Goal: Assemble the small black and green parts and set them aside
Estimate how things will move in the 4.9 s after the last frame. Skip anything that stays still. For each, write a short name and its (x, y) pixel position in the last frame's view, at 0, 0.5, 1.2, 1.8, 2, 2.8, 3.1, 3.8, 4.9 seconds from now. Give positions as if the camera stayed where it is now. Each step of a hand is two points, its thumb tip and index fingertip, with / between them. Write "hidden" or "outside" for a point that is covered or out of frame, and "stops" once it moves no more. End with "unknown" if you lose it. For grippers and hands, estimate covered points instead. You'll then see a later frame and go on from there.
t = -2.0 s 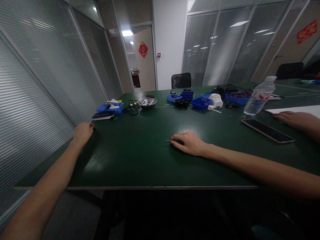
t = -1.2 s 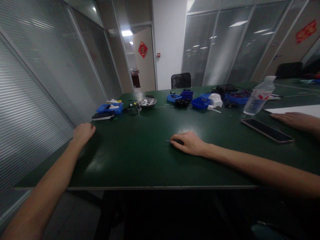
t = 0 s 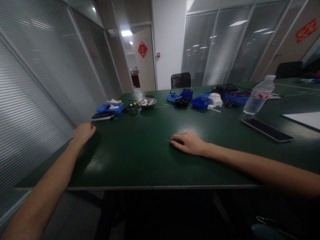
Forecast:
left hand: (95, 127)/(92, 131) (95, 127)/(92, 130) (95, 127)/(92, 130) (94, 127)/(91, 130) (94, 127)/(92, 130) (95, 127)/(91, 131) (95, 127)/(91, 130) (95, 127)/(91, 131) (101, 130)/(101, 129)

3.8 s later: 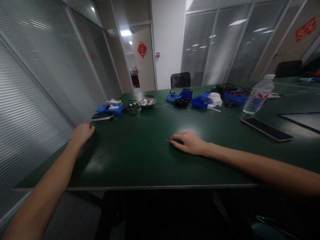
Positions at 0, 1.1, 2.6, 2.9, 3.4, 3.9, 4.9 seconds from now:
small black part with green connector: hidden (101, 129) (163, 141) stops
left hand: (95, 127)/(91, 131) (101, 131)/(101, 129) (162, 144)/(162, 141) stops

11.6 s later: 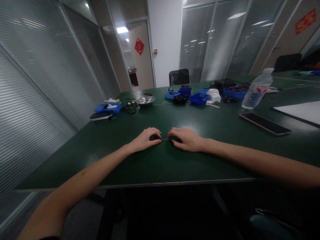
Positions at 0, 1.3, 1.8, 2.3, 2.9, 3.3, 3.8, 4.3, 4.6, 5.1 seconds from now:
small black part with green connector: (157, 138) hidden hidden hidden hidden (88, 131) hidden hidden hidden (88, 132)
left hand: (161, 142)/(161, 140) (129, 132)/(129, 130) (90, 132)/(90, 132) (91, 131)/(89, 132) (87, 131)/(88, 131) (87, 131)/(87, 131) (88, 130)/(86, 131) (92, 130)/(90, 128) (92, 128)/(92, 128) (85, 124)/(85, 125)

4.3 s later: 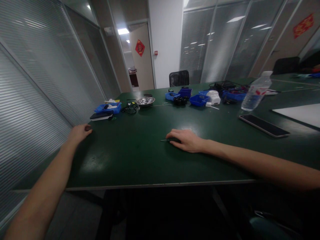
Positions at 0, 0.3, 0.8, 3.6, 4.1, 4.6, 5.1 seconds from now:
small black part with green connector: hidden hidden (88, 132) (89, 131) (88, 131) (89, 130) (100, 128)
left hand: (92, 130)/(90, 128) (92, 128)/(91, 128) (85, 124)/(85, 125) (87, 130)/(85, 132) (88, 128)/(88, 130) (91, 126)/(87, 133) (99, 129)/(99, 129)

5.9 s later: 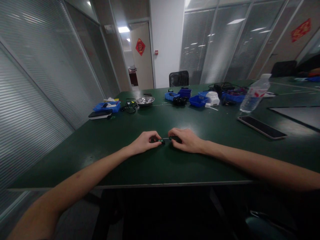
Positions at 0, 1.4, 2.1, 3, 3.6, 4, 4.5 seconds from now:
small black part with green connector: (162, 141) (161, 142) (163, 143) (161, 144) (153, 143) stops
left hand: (162, 144)/(161, 142) (160, 144)/(160, 142) (163, 145)/(164, 143) (160, 147)/(163, 145) (152, 147)/(159, 140) (148, 151)/(154, 130) (149, 150)/(154, 130)

